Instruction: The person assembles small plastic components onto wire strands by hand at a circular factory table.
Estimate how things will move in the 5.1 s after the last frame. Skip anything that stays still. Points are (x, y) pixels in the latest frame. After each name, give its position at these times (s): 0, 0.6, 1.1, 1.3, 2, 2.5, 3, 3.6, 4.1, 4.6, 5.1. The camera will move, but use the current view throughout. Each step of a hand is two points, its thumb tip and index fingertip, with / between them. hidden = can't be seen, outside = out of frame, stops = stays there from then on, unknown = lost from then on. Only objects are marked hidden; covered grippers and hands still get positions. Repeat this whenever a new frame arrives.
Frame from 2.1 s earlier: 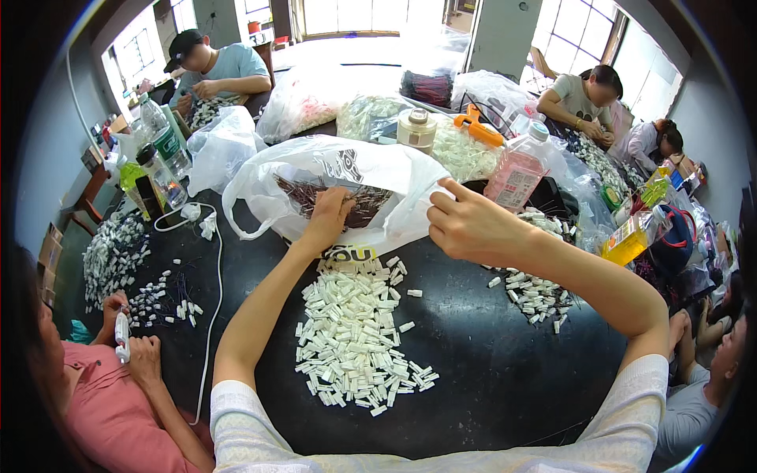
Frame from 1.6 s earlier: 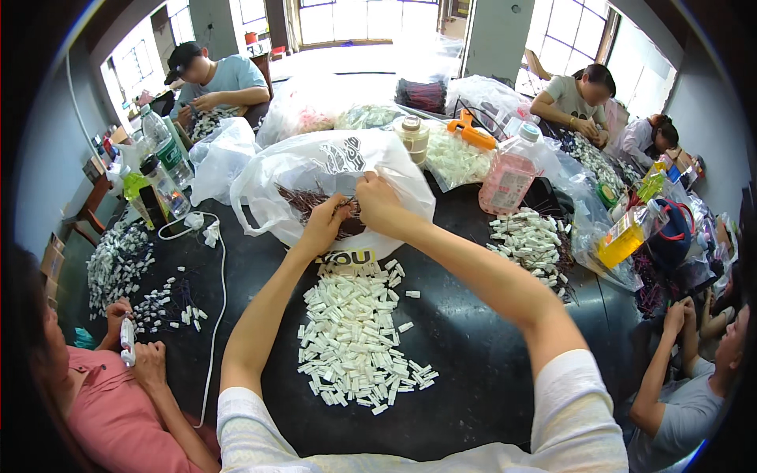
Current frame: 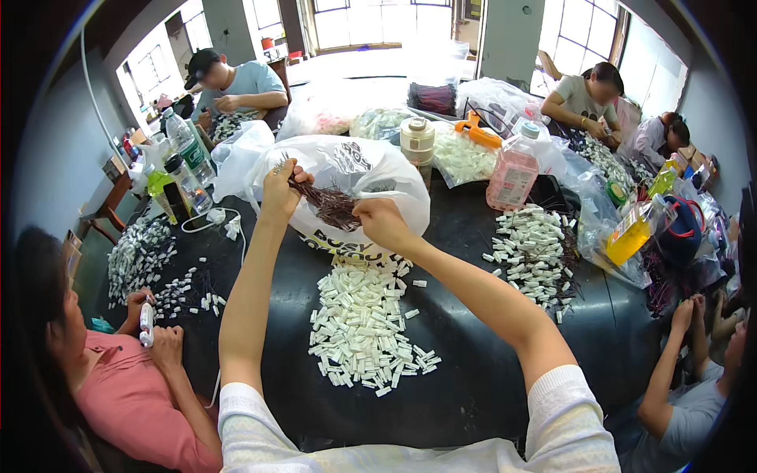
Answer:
white plastic shopping bag: (343, 189) (340, 187) (346, 208) stops
bundle of brown wires: (317, 197) (308, 202) (319, 206) (318, 207) (346, 229) (471, 281) (448, 307) (488, 319) (507, 324) (552, 317) (532, 329)
left hand: (289, 159)/(294, 163) (271, 176)/(275, 177) (292, 173)/(300, 177) (300, 170)/(309, 176) (335, 194)/(341, 199) (467, 240)/(476, 245) (428, 271)/(436, 275) (458, 290)/(467, 291) (490, 319)/(496, 322) (441, 347)/(437, 340) (465, 335)/(462, 333)
right hand: (361, 218)/(354, 215) (334, 231)/(339, 221) (316, 181)/(319, 174) (308, 176)/(307, 170) (388, 232)/(392, 239) (484, 253)/(493, 255) (487, 331)/(484, 306) (498, 326)/(495, 272) (538, 294)/(511, 319) (547, 287)/(551, 315) (531, 297)/(529, 322)

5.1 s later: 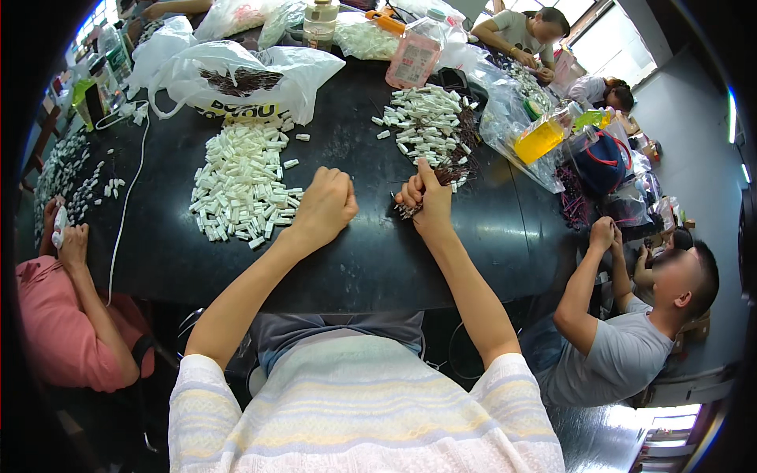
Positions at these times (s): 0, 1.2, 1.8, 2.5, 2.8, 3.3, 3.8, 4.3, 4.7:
bundle of brown wires: (423, 194) (436, 164) (435, 149) (403, 166) (425, 170) (440, 207) (438, 189) (423, 178) (425, 187)
left hand: (349, 194)/(346, 191) (354, 139)/(373, 137) (369, 151)/(388, 154) (379, 160)/(398, 153) (380, 159)/(402, 159) (370, 205)/(372, 199) (403, 183)/(405, 187) (397, 164)/(415, 158) (395, 168)/(417, 169)
right hand: (422, 159)/(421, 186) (412, 140)/(411, 170) (413, 125)/(404, 144) (375, 159)/(379, 150) (418, 143)/(405, 155) (438, 185)/(429, 200) (424, 164)/(416, 178) (413, 156)/(412, 156) (407, 168)/(401, 179)

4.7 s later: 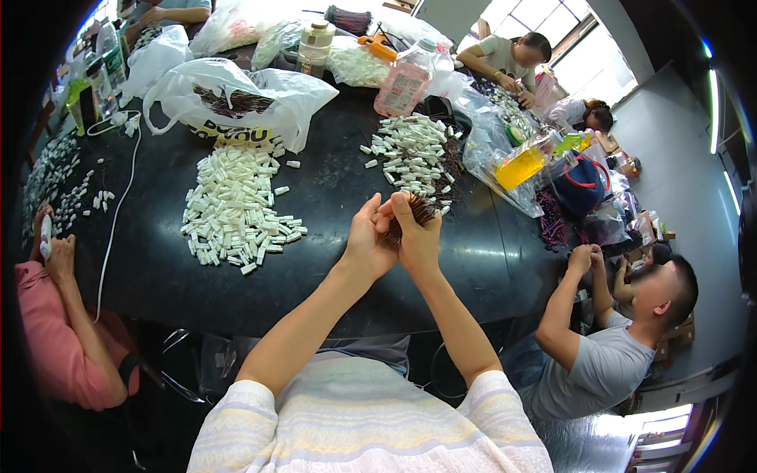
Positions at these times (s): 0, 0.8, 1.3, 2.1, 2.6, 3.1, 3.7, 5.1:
bundle of brown wires: (409, 215) (419, 227) (400, 233) (389, 220) (394, 209) (396, 216) stops
small white plastic connector: hidden hidden hidden hidden (332, 214) (357, 219) (356, 219) (358, 228)
small white plastic connector: (293, 163) (293, 163) (293, 163) (293, 163) (293, 163) (293, 163) (293, 163) (284, 176)
left hand: (379, 197)/(401, 198) (402, 253)/(406, 220) (396, 251)/(391, 255) (311, 215)/(314, 196) (331, 204)/(330, 201) (350, 212)/(353, 215) (349, 215)/(351, 215) (277, 180)/(286, 167)
right hand: (392, 198)/(386, 208) (426, 201)/(394, 204) (410, 209)/(383, 200) (380, 227)/(383, 205) (382, 214)/(386, 222) (380, 222)/(381, 225) stops

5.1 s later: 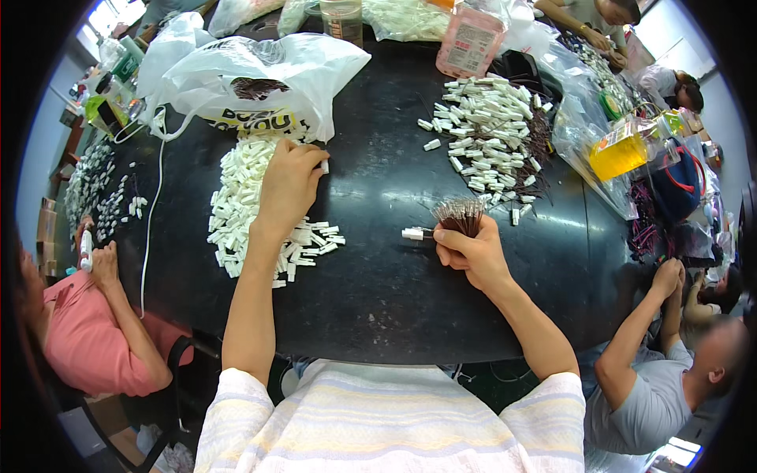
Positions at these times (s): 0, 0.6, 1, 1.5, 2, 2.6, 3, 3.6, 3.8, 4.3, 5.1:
bundle of brown wires: (460, 221) (456, 217) (456, 219) (456, 221) (457, 220) (460, 216) (448, 226) (442, 234) (446, 227) stops
small white plastic connector: (413, 234) (419, 212) (417, 225) (423, 230) (421, 221) (419, 211) (414, 214) (411, 219) (411, 217) (412, 217) (418, 212)
small white plastic connector: (324, 166) (407, 215) (408, 220) (422, 235) (420, 231) (422, 224) (416, 233) (411, 232) (409, 232) (416, 227) hidden
small white plastic connector: hidden hidden hidden hidden hidden (338, 227) (401, 231) (414, 242) (406, 236) (415, 231) (410, 242)
left hand: (316, 170)/(326, 153) (393, 219)/(390, 214) (393, 225)/(394, 221) (405, 237)/(409, 231) (406, 234)/(409, 228) (334, 228)/(337, 221) (396, 226)/(395, 227) (411, 242)/(410, 241) (393, 227)/(389, 210) (379, 229)/(382, 219) (386, 233)/(388, 224)
right hand: (439, 232)/(442, 232) (437, 231)/(441, 233) (436, 230)/(439, 235) (433, 234)/(436, 236) (434, 233)/(435, 232) (439, 229)/(439, 226) (428, 236)/(429, 227) (424, 245)/(426, 233) (426, 239)/(428, 228) (433, 229)/(427, 227) (427, 240)/(428, 233)

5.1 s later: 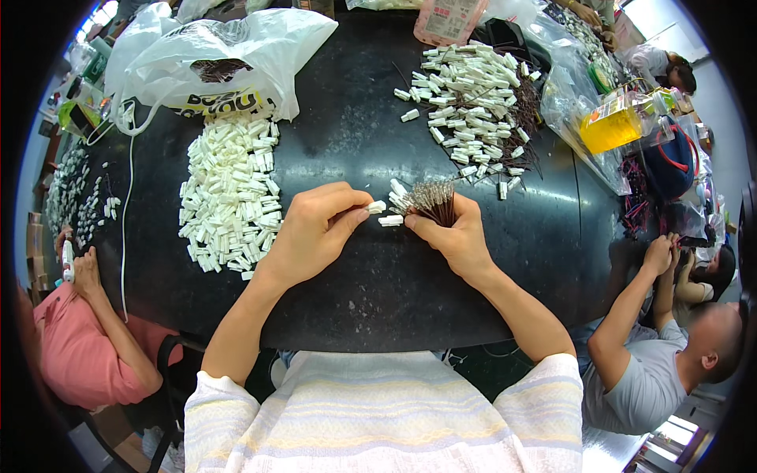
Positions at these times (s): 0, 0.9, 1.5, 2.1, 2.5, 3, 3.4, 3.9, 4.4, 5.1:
small white plastic connector: (397, 188) (383, 203) hidden hidden hidden hidden hidden hidden hidden hidden
small white plastic connector: (390, 221) (386, 243) hidden hidden hidden hidden hidden hidden hidden hidden
small white plastic connector: (376, 207) (387, 229) hidden hidden hidden hidden hidden hidden hidden hidden
small white plastic connector: hidden hidden (271, 189) (376, 210) (376, 215) (382, 219) (389, 226) hidden hidden hidden
small white plastic connector: hidden hidden hidden hidden hidden hidden hidden hidden (329, 201) (374, 216)
left hand: (363, 214)/(364, 204) (375, 232)/(374, 226) (263, 188)/(276, 176) (366, 215)/(363, 206) (364, 217)/(360, 210) (369, 221)/(372, 217) (376, 234)/(378, 228) (309, 216)/(309, 199) (318, 213)/(320, 204) (366, 217)/(374, 212)

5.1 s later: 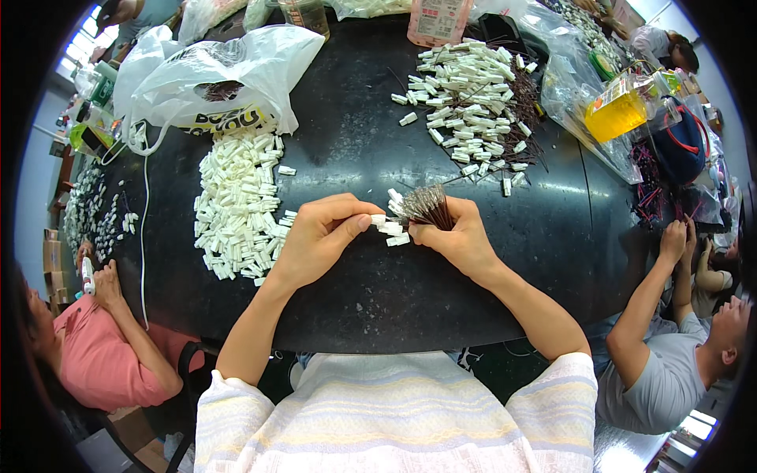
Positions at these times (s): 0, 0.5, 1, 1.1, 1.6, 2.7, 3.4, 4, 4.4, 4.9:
small white plastic connector: (377, 220) (379, 220) (395, 233) hidden hidden hidden hidden hidden hidden hidden
small white plastic connector: hidden hidden hidden hidden hidden (383, 202) (397, 218) hidden hidden hidden
small white plastic connector: (286, 170) (286, 170) (286, 170) (286, 170) (286, 170) (286, 170) (286, 170) (292, 171) (382, 202) (390, 213)
left hand: (369, 222)/(378, 216) (371, 222)/(380, 217) (385, 234)/(389, 224) (369, 223)/(375, 206) (307, 213)/(312, 209) (376, 200)/(378, 192) (391, 218)/(391, 210) (286, 170)/(291, 161) (379, 195)/(374, 193) (387, 206)/(379, 205)

